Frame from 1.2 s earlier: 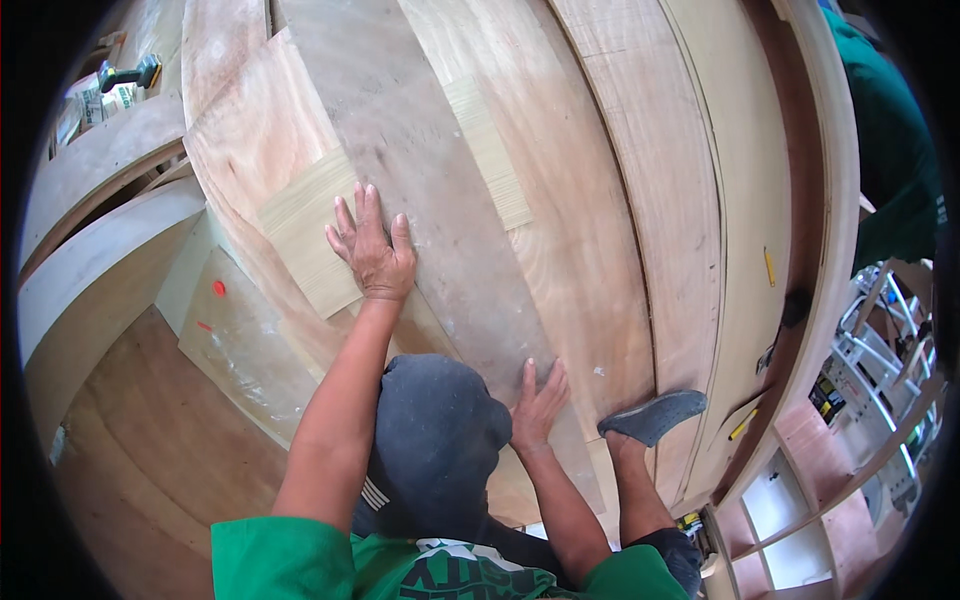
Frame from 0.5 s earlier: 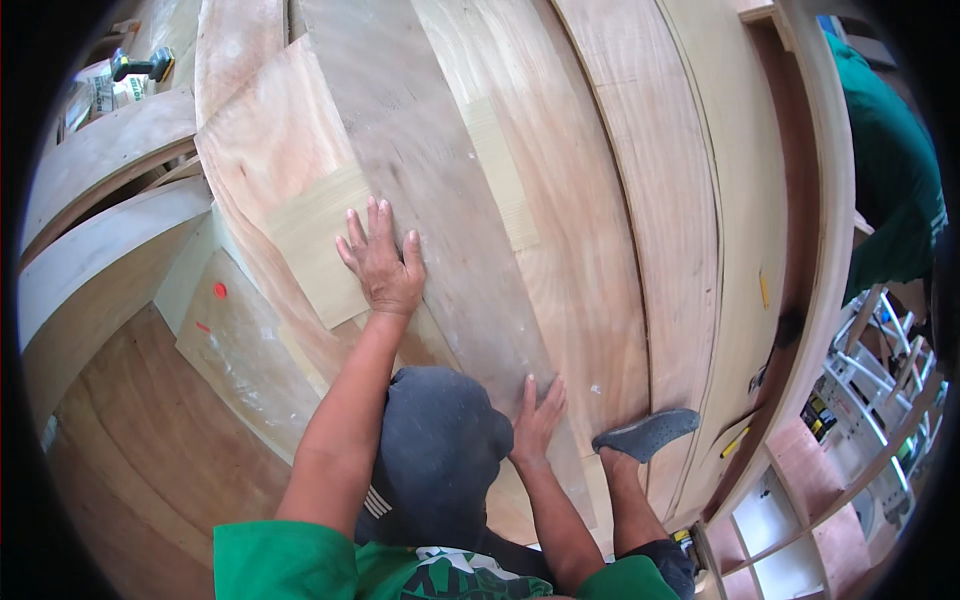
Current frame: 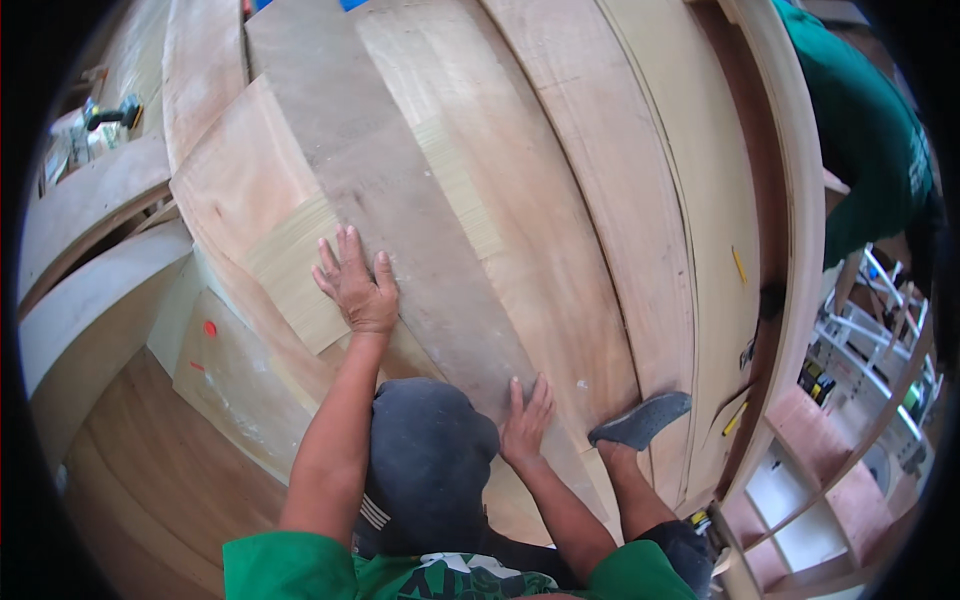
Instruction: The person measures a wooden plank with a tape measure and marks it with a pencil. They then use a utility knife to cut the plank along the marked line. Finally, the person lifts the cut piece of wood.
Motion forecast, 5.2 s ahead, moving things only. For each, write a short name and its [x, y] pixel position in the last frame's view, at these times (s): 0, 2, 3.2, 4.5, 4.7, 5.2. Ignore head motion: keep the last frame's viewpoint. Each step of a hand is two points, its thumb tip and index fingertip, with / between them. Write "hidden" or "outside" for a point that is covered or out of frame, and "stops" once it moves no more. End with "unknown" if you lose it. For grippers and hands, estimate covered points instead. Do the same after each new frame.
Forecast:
yellow utility knife: [735, 418] [723, 403] [416, 137] [426, 138] stops
long grey-brown plywood plank: [420, 262] [456, 281] stops
left hand: [382, 255]/[351, 228] [309, 211]/[301, 184] [419, 208]/[385, 182] unknown
right hand: [492, 411]/[517, 379] [715, 405]/[719, 407] [426, 177]/[446, 166] [432, 164]/[444, 168] stops

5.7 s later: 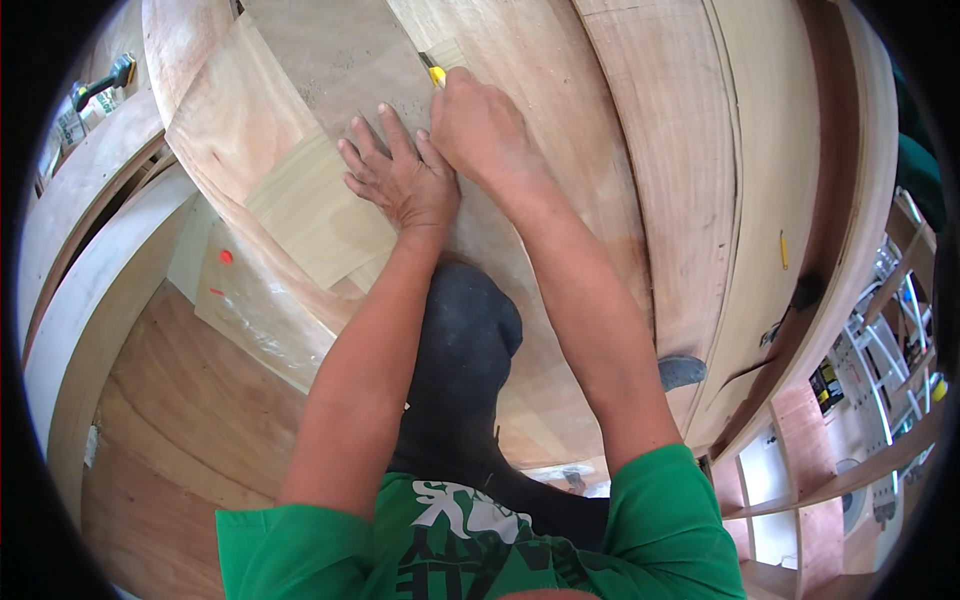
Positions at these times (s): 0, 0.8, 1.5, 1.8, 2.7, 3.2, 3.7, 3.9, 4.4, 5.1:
yellow utility knife: [437, 73] [423, 73] [496, 198] [511, 224] [451, 72] [442, 74] [517, 223] [519, 230] [447, 67] [440, 81]
right hand: [436, 101]/[458, 97] [408, 126]/[450, 91] [507, 227]/[510, 220] [518, 251]/[525, 247] [450, 90]/[474, 96] [435, 126]/[462, 96] [513, 241]/[529, 236] [517, 244]/[533, 245] [443, 87]/[465, 90] [437, 126]/[462, 109]

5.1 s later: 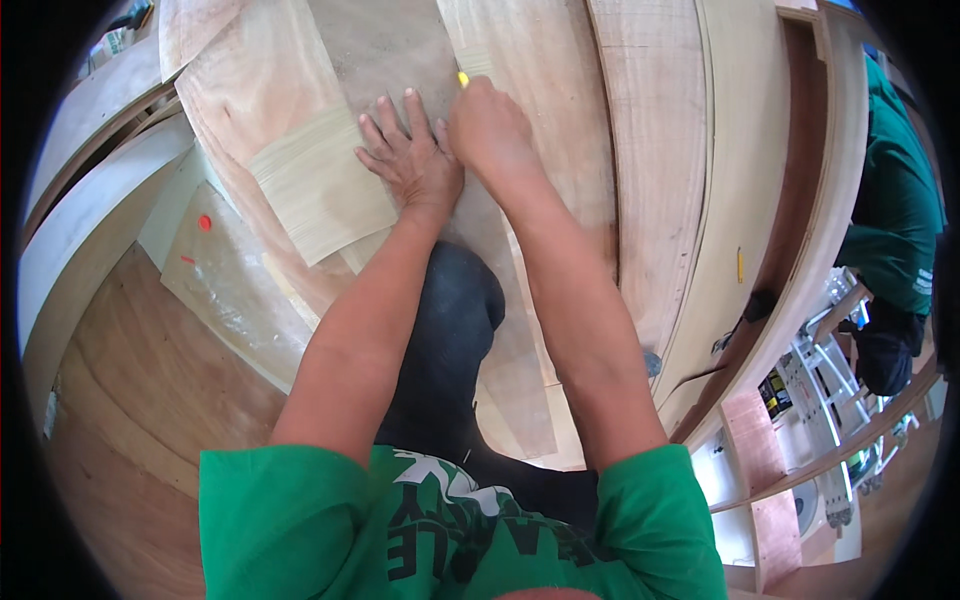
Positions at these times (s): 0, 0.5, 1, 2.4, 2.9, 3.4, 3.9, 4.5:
yellow utility knife: [462, 78] [506, 227] [478, 72] [486, 73] [465, 65] [496, 201] [535, 151] [571, 294]
right hand: [452, 119]/[476, 107] [502, 240]/[513, 238] [468, 89]/[484, 96] [476, 91]/[491, 98] [455, 98]/[473, 95] [493, 215]/[506, 218] [510, 168]/[534, 163] [563, 296]/[584, 286]

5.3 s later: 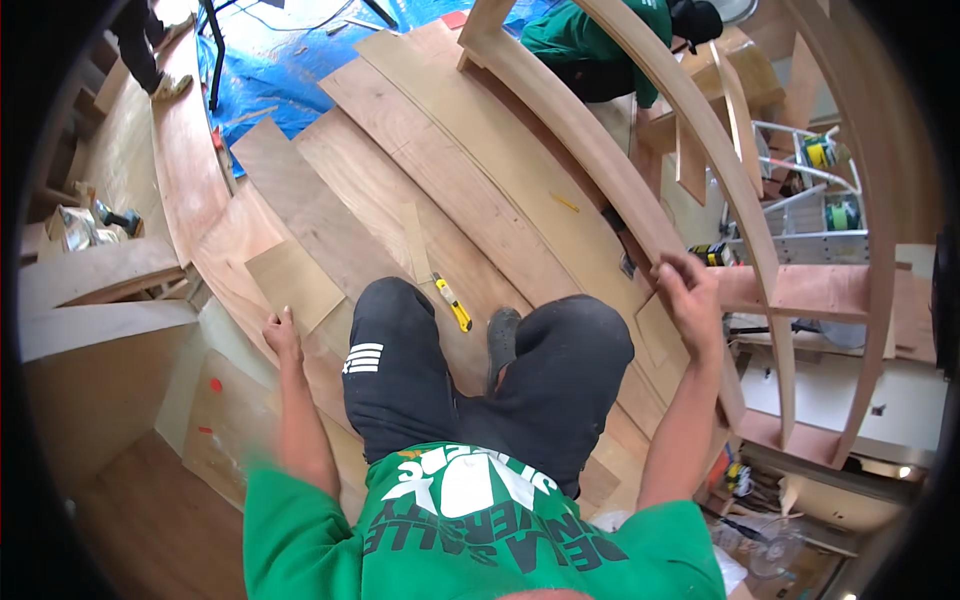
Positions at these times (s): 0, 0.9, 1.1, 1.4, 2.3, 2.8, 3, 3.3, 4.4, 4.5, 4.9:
pale rectangular veneer sheet: [294, 285] [431, 96] [469, 82] outside outside outside outside outside outside outside outside
left hand: [283, 310]/[285, 323] [343, 194]/[340, 177] [384, 158]/[376, 144] [425, 33]/[420, 26] outside outside outside outside outside outside outside
right hand: [666, 268]/[665, 255] [692, 113]/[701, 104] [690, 115]/[698, 106] [694, 115]/[699, 105] outside outside outside outside outside stops

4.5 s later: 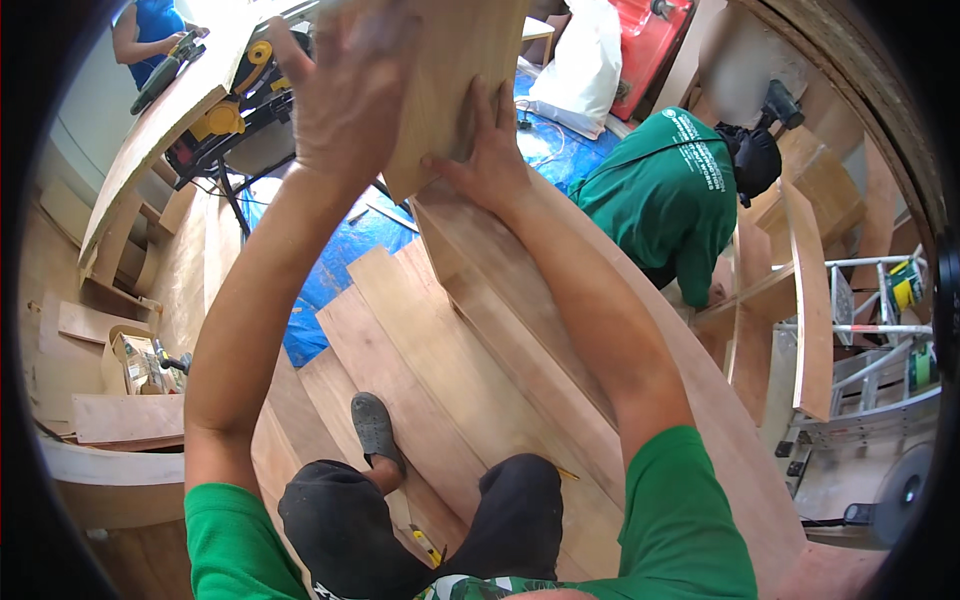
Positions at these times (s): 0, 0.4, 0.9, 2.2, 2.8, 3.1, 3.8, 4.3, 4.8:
pale rectangular veneer sheet: [450, 82] [427, 144] [442, 123] [442, 97] [445, 99] [444, 113] [458, 44] outside [487, 8]
left hand: [413, 66]/[417, 18] [491, 48]/[507, 14] [499, 7]/outside [385, 8]/outside [442, 16]/outside outside [413, 12]/outside [427, 28]/[410, 19] [410, 19]/[404, 11]
right hand: [431, 164]/[488, 80] [435, 162]/[482, 77] [432, 170]/[500, 80] [446, 168]/[497, 74] [440, 173]/[486, 77] [442, 175]/[490, 79] [446, 170]/[488, 75] [499, 31]/[536, 11] outside

